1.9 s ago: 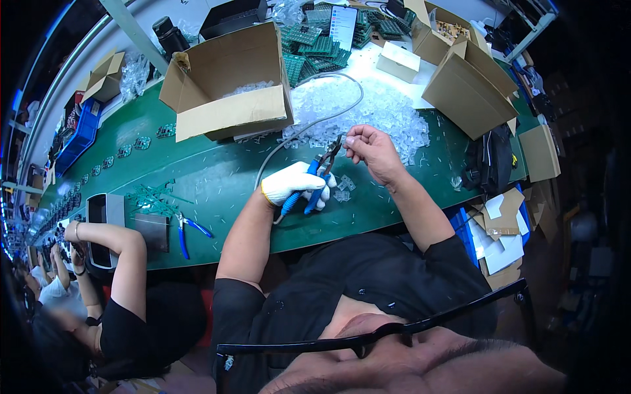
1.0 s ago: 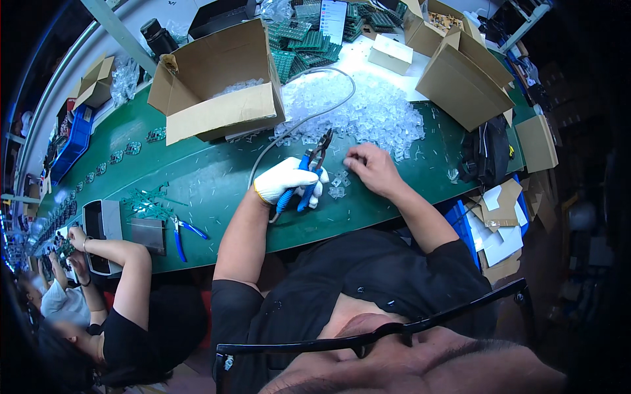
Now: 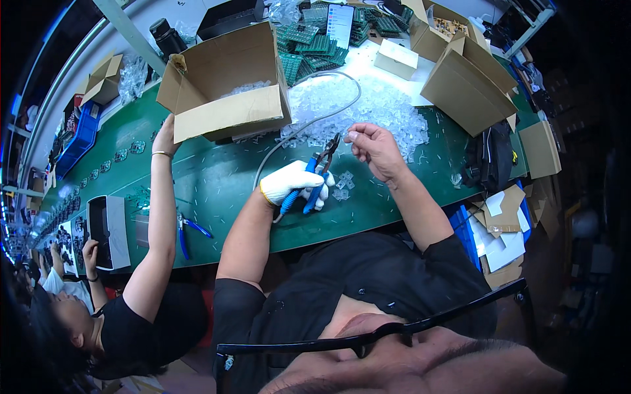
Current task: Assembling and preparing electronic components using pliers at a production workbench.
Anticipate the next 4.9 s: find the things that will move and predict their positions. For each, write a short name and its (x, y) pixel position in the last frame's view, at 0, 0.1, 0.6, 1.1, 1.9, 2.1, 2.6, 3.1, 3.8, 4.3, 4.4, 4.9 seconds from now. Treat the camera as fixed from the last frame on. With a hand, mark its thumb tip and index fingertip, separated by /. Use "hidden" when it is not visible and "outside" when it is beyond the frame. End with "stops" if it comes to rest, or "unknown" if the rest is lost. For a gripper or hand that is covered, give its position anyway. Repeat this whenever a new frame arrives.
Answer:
blue-handled cutting pliers with cord: (321, 166) (321, 167) (320, 167) (315, 160) (319, 164) (319, 164) (320, 165) (320, 168) (305, 152) (307, 155) (308, 155) (314, 161)
small clear plastic piece: (348, 137) (342, 140) (342, 140) (349, 169) hidden hidden hidden hidden hidden hidden hidden hidden
left hand: (321, 180)/(330, 181) (320, 180)/(329, 182) (325, 183)/(329, 183) (318, 171)/(327, 174) (322, 179)/(328, 179) (320, 179)/(328, 180) (322, 180)/(329, 180) (332, 181)/(330, 182) (311, 161)/(320, 165) (314, 164)/(323, 168) (314, 165)/(323, 168) (317, 170)/(326, 174)
right hand: (351, 135)/(347, 131) (344, 139)/(341, 136) (342, 139)/(340, 137) (348, 167)/(349, 162) (349, 142)/(347, 134) (352, 134)/(349, 131) (339, 134)/(339, 133) (345, 136)/(345, 136) (336, 159)/(336, 153) (344, 152)/(343, 145) (344, 149)/(342, 140) (345, 134)/(342, 131)

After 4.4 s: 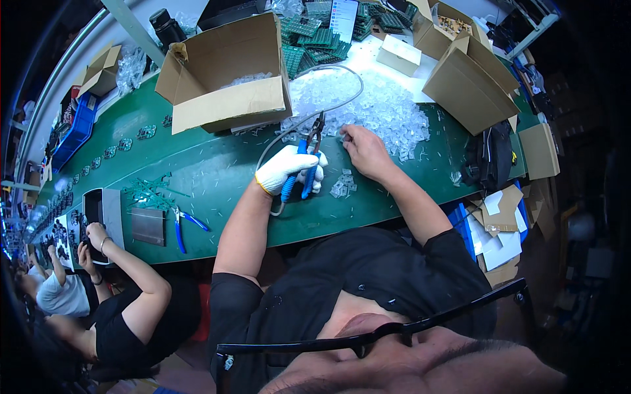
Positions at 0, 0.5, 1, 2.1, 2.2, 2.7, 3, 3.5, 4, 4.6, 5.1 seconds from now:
blue-handled cutting pliers with cord: (309, 149) (315, 154) (316, 155) (315, 156) (311, 150) (312, 151) (313, 151) (319, 158) (319, 163) (313, 153) (315, 155)
small clear plastic piece: (343, 138) (343, 133) (344, 131) (345, 136) (344, 153) hidden hidden hidden hidden hidden hidden
small clear plastic piece: hidden hidden hidden hidden hidden hidden (340, 126) (345, 130) (343, 133) (346, 169) hidden
left hand: (315, 158)/(323, 162) (318, 164)/(327, 168) (318, 168)/(326, 171) (323, 169)/(325, 171) (318, 163)/(323, 166) (318, 163)/(324, 165) (318, 166)/(324, 167) (319, 173)/(325, 175) (328, 177)/(327, 178) (319, 164)/(325, 169) (321, 168)/(324, 170)
right hand: (345, 144)/(343, 134) (347, 129)/(344, 125) (347, 126)/(342, 120) (346, 134)/(347, 130) (347, 152)/(346, 149) (333, 135)/(333, 124) (342, 131)/(339, 122) (350, 129)/(344, 121) (344, 130)/(349, 123) (346, 167)/(344, 163) (347, 140)/(345, 130)

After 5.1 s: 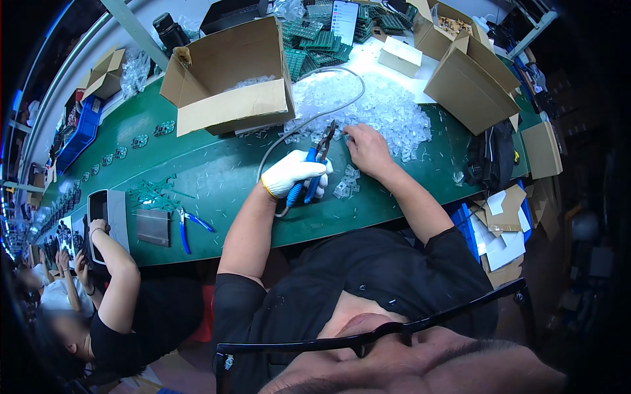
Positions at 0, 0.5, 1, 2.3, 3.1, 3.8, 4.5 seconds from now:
right hand: (349, 140)/(347, 131) (347, 131)/(345, 125) (342, 131)/(341, 127) (346, 131)/(341, 121) (341, 133)/(341, 128) (350, 123)/(347, 115) (345, 131)/(341, 125)

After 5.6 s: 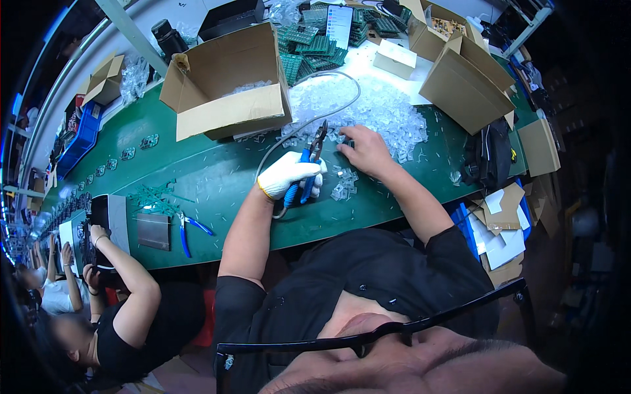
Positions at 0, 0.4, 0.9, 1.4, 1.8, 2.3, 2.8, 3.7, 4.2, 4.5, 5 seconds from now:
small clear plastic piece: hidden (347, 131) (337, 132) (340, 137) (336, 161) hidden hidden hidden hidden hidden hidden
small clear plastic piece: hidden hidden hidden hidden hidden (338, 133) (342, 139) (342, 166) hidden hidden hidden
left hand: (318, 167)/(324, 170) (319, 170)/(323, 173) (321, 175)/(326, 175) (329, 177)/(326, 179) (317, 161)/(319, 165) (318, 163)/(322, 169) (322, 173)/(325, 181) (318, 165)/(321, 170) (320, 168)/(322, 172) (319, 171)/(322, 176) (324, 177)/(325, 180)
right hand: (342, 144)/(342, 132) (347, 134)/(344, 127) (339, 131)/(337, 125) (343, 134)/(342, 130) (339, 161)/(342, 158) (337, 139)/(339, 132) (343, 139)/(341, 135) (344, 163)/(342, 158) (335, 138)/(336, 129) (346, 131)/(343, 129) (341, 134)/(338, 131)

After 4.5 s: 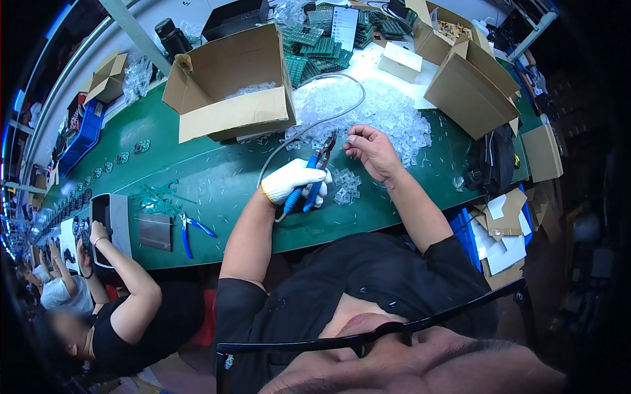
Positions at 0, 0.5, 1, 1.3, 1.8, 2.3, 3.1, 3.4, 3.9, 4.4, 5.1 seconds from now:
small clear plastic piece: (349, 140) (343, 141) (350, 169) hidden hidden hidden hidden hidden hidden hidden hidden
small clear plastic piece: hidden hidden hidden hidden (356, 132) (349, 135) (348, 145) (353, 175) hidden hidden hidden
small clear plastic piece: hidden hidden hidden hidden hidden hidden hidden hidden (365, 145) (360, 137) (336, 165)
right hand: (351, 135)/(348, 133) (346, 138)/(343, 134) (351, 169)/(349, 164) (349, 141)/(347, 132) (356, 136)/(353, 128) (349, 136)/(344, 128) (348, 145)/(348, 138) (355, 176)/(356, 166) (365, 150)/(364, 140) (363, 144)/(359, 134) (343, 169)/(335, 161)

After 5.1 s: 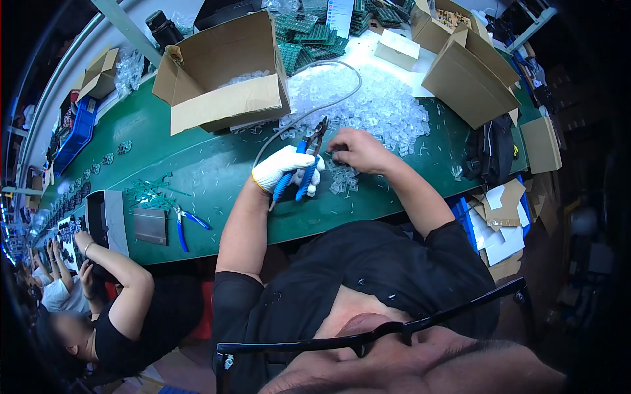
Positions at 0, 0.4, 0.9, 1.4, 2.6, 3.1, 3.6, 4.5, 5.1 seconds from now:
small clear plastic piece: (331, 154) (343, 137) (341, 129) (351, 127) (340, 129) hidden hidden hidden hidden
small clear plastic piece: hidden hidden hidden hidden hidden hidden (357, 122) (340, 130) (350, 161)
left hand: (311, 157)/(320, 165) (310, 161)/(320, 167) (316, 166)/(323, 169) (314, 164)/(323, 169) (321, 170)/(321, 172) (317, 160)/(319, 164) (318, 164)/(321, 168) (322, 170)/(324, 173) (317, 163)/(320, 167)
right hand: (338, 158)/(330, 149) (347, 142)/(344, 137) (340, 132)/(341, 109) (352, 129)/(348, 112) (342, 128)/(338, 125) (358, 141)/(357, 132) (356, 126)/(352, 118) (340, 128)/(345, 123) (352, 160)/(352, 155)

